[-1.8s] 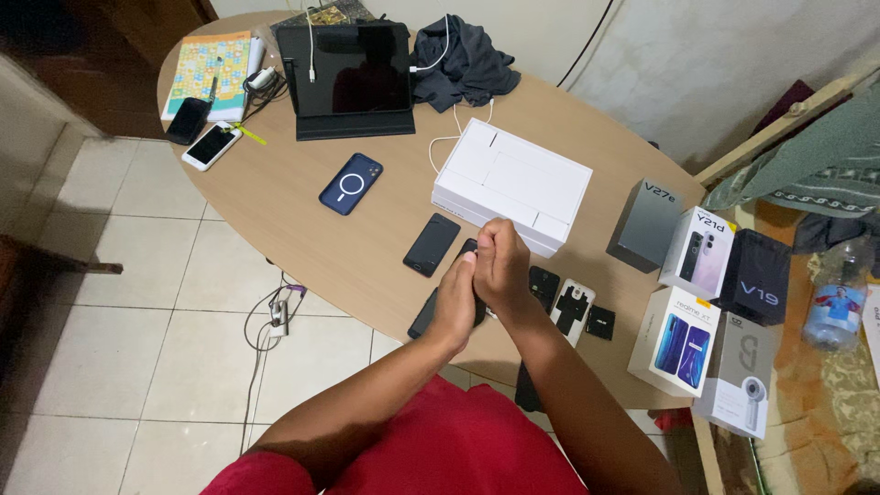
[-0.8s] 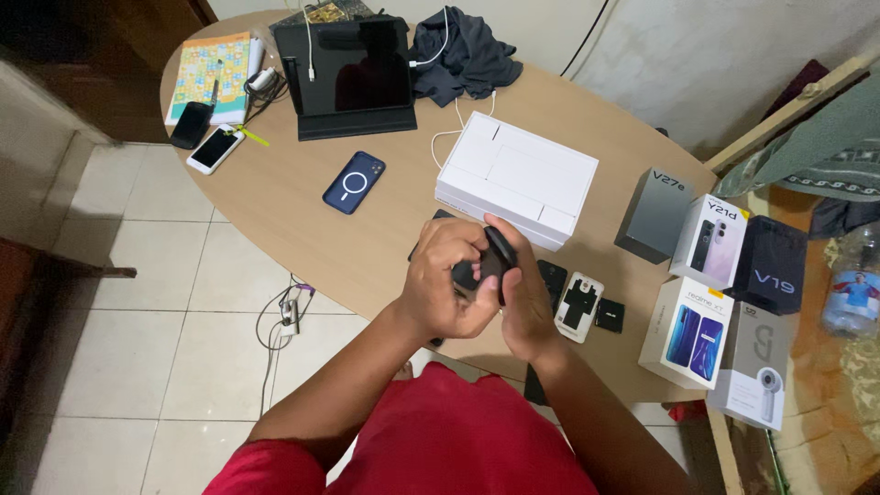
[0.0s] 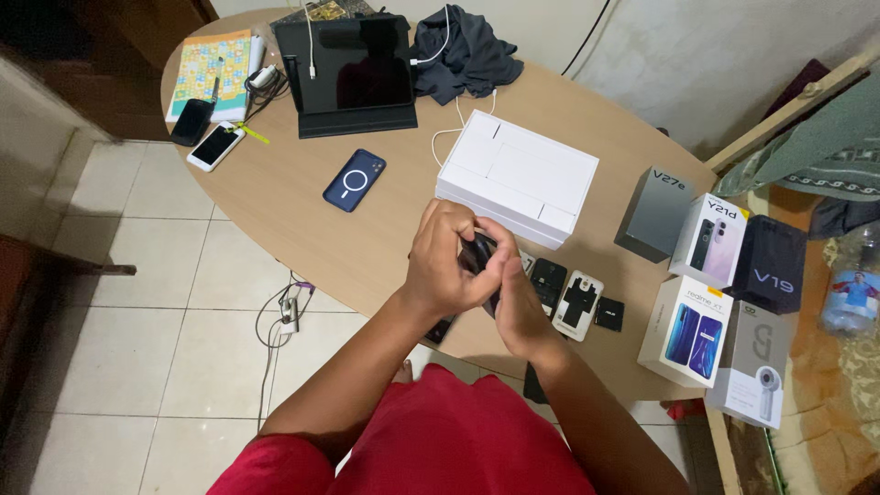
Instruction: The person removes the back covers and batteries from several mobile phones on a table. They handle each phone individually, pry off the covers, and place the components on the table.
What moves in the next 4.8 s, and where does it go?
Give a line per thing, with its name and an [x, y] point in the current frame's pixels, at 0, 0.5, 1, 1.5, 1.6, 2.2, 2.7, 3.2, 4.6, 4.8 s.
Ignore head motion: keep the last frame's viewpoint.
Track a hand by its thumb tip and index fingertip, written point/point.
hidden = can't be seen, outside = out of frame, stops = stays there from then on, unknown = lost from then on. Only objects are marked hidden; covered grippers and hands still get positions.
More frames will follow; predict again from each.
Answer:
black mobile phone: [484, 261] [482, 260] [481, 262] [478, 258] [478, 258] [480, 264] [485, 281] [485, 311] [468, 272] [473, 273]
left hand: [506, 251]/[469, 236] [494, 246]/[466, 243] [490, 242]/[469, 240] [488, 239]/[468, 233] [489, 239]/[470, 231] [485, 239]/[480, 225] [486, 243]/[491, 229] [480, 281]/[496, 252] [429, 287]/[489, 251] [445, 296]/[497, 250]
right hand: [522, 260]/[478, 224] [528, 261]/[485, 223] [524, 252]/[476, 231] [522, 248]/[478, 232] [521, 248]/[479, 233] [518, 244]/[477, 235] [511, 240]/[469, 258] [498, 252]/[462, 259] [481, 309]/[545, 284] [462, 320]/[523, 296]

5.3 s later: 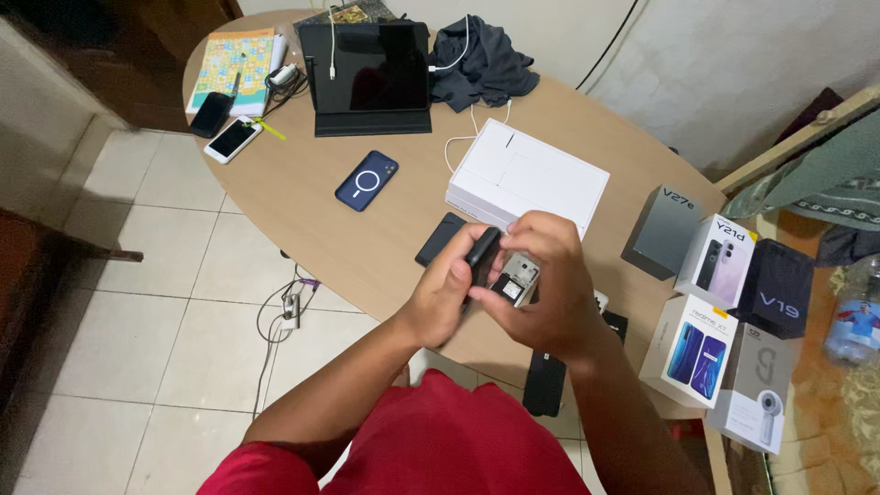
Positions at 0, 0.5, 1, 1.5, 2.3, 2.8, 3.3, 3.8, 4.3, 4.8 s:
black mobile phone: [481, 256] [485, 252] [492, 262] [486, 279] [487, 305] [486, 318] [483, 321] [482, 313] hidden hidden
left hand: [454, 266]/[503, 249] [469, 249]/[505, 246] [479, 230]/[507, 242] [483, 242]/[503, 271] [483, 251]/[502, 281] [487, 264]/[502, 295] [486, 270]/[497, 304] [486, 264]/[504, 291] [487, 260]/[501, 284] [482, 265]/[499, 289]
right hand: [471, 293]/[510, 250] [483, 277]/[508, 243] [497, 245]/[496, 223] [504, 230]/[499, 242] [497, 234]/[497, 249] [493, 249]/[491, 261] [493, 259]/[493, 270] [495, 249]/[497, 254] [497, 246]/[505, 244] [495, 250]/[493, 254]

